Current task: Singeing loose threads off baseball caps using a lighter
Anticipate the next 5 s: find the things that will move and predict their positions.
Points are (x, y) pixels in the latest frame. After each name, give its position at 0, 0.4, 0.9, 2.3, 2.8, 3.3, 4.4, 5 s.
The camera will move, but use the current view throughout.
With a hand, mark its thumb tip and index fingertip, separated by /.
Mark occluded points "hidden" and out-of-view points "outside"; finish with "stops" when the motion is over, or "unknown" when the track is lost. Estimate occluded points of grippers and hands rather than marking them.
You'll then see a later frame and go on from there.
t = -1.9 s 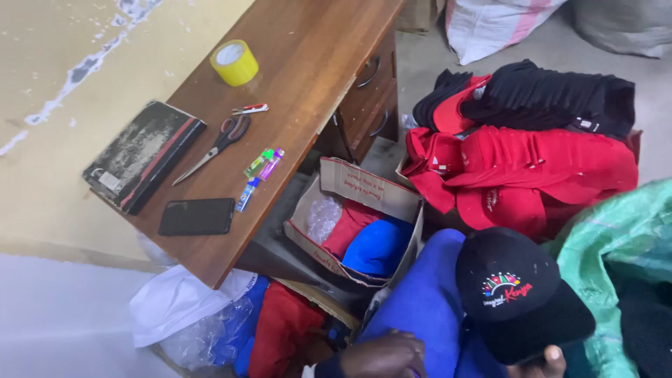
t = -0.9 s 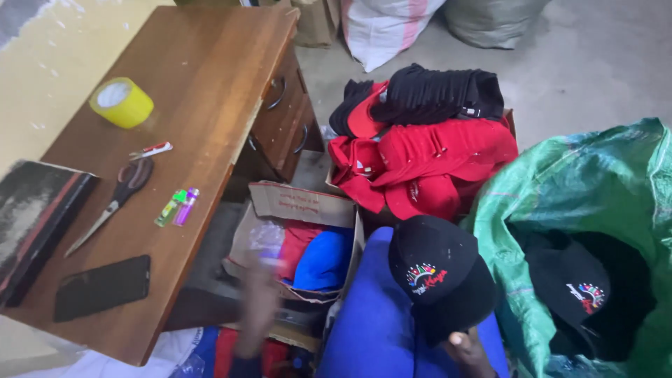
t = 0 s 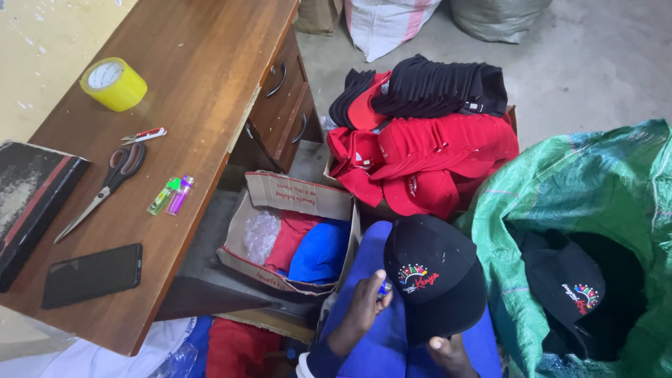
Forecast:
blue lighter: (382, 290) (386, 284) (387, 286) (388, 286) (391, 288) (397, 294) (395, 288) (387, 285)
left hand: (379, 274)/(383, 306) (388, 287)/(381, 269) (382, 273)/(385, 299) (387, 277)/(385, 294) (392, 287)/(390, 278) (395, 283)/(394, 308) (390, 278)/(389, 299) (382, 270)/(383, 297)
right hand: (436, 341)/(440, 304) (416, 350)/(428, 312) (414, 351)/(431, 312) unknown

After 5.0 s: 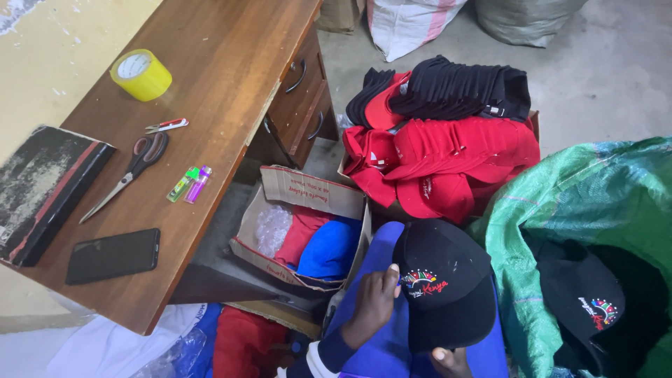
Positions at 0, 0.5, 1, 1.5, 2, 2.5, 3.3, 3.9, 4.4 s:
black cap with embroidered logo: (445, 283) (443, 282) (444, 283) (444, 284) (438, 279) (428, 282) (570, 280) (590, 290) (590, 290)
black cap with embroidered logo: hidden hidden hidden hidden hidden hidden (468, 270) (462, 290) (454, 290)
blue lighter: (398, 285) (400, 286) (401, 287) (400, 287) (409, 298) (406, 277) (415, 273) (470, 331) (431, 352)
left hand: (394, 270)/(394, 297) (397, 274)/(395, 303) (395, 276)/(393, 306) (398, 281)/(397, 288) (414, 301)/(418, 321) (410, 278)/(426, 269) (425, 286)/(422, 266) (485, 349)/(478, 331) (453, 336)/(463, 327)
right hand: (438, 353)/(448, 310) (447, 347)/(447, 306) (450, 347)/(446, 306) (449, 349)/(445, 311) (444, 347)/(430, 314) (426, 340)/(424, 314) (605, 341)/(594, 317) (474, 326)/(461, 310) (470, 335)/(456, 309)

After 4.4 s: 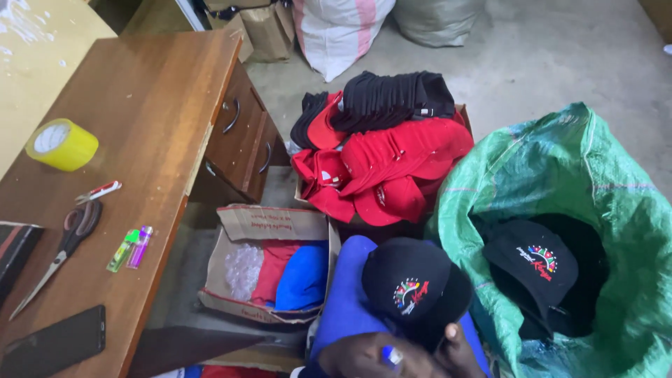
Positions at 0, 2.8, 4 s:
black cap with embroidered logo: (415, 289) (394, 293) (373, 295)
blue lighter: (390, 356) (341, 377) (341, 377)
left hand: (406, 335)/(414, 324) outside (355, 311)/(359, 295)
right hand: (437, 330)/(424, 307) (439, 291)/(422, 272) (413, 276)/(392, 270)

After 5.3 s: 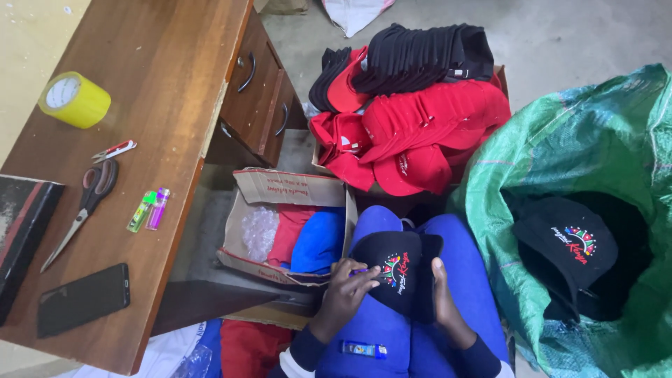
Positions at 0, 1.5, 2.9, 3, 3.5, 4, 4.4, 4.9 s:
right hand: (437, 262)/(416, 251) (440, 260)/(415, 254) (438, 259)/(413, 256) (438, 259)/(413, 253) (439, 261)/(415, 254) (428, 274)/(407, 264) (423, 280)/(409, 259) (420, 281)/(408, 261)

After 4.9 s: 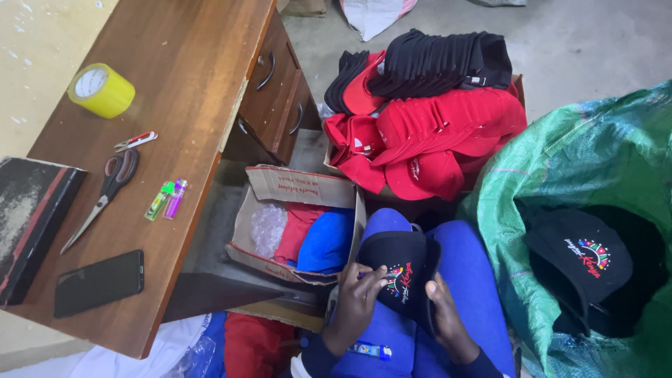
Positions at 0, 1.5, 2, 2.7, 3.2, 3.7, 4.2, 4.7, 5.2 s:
right hand: (429, 285)/(417, 265) (428, 298)/(419, 271) (431, 299)/(423, 270) (429, 305)/(419, 277) (424, 315)/(415, 285) (422, 318)/(413, 280) (423, 317)/(412, 277) (425, 319)/(412, 282) (421, 314)/(413, 277)

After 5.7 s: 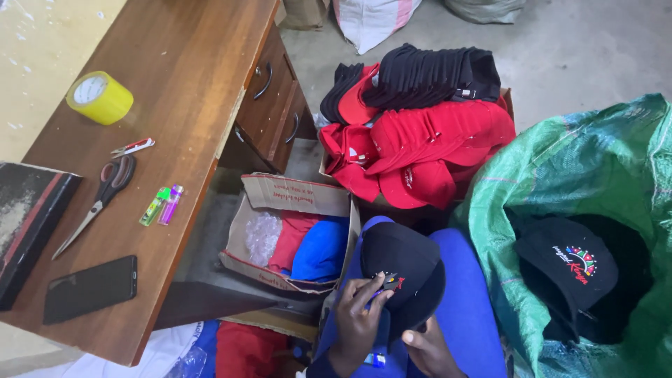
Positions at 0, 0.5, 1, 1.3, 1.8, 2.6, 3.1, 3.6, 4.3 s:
purple thread snips: (380, 286) (384, 286) (370, 285) (377, 284) (385, 291) (381, 286) (381, 283) (383, 283) (394, 302)
left hand: (390, 294)/(384, 275) (389, 295)/(390, 280) (381, 291)/(379, 269) (386, 288)/(388, 274) (388, 296)/(390, 279) (385, 291)/(391, 280) (388, 292)/(393, 277) (388, 290)/(394, 278) (404, 309)/(397, 292)
right hand: (405, 335)/(404, 294) (397, 333)/(399, 296) (446, 301)/(428, 282) (439, 294)/(420, 275) (434, 285)/(414, 269) (431, 284)/(413, 272) (429, 281)/(406, 272) (438, 278)/(413, 269) (444, 280)/(424, 265)

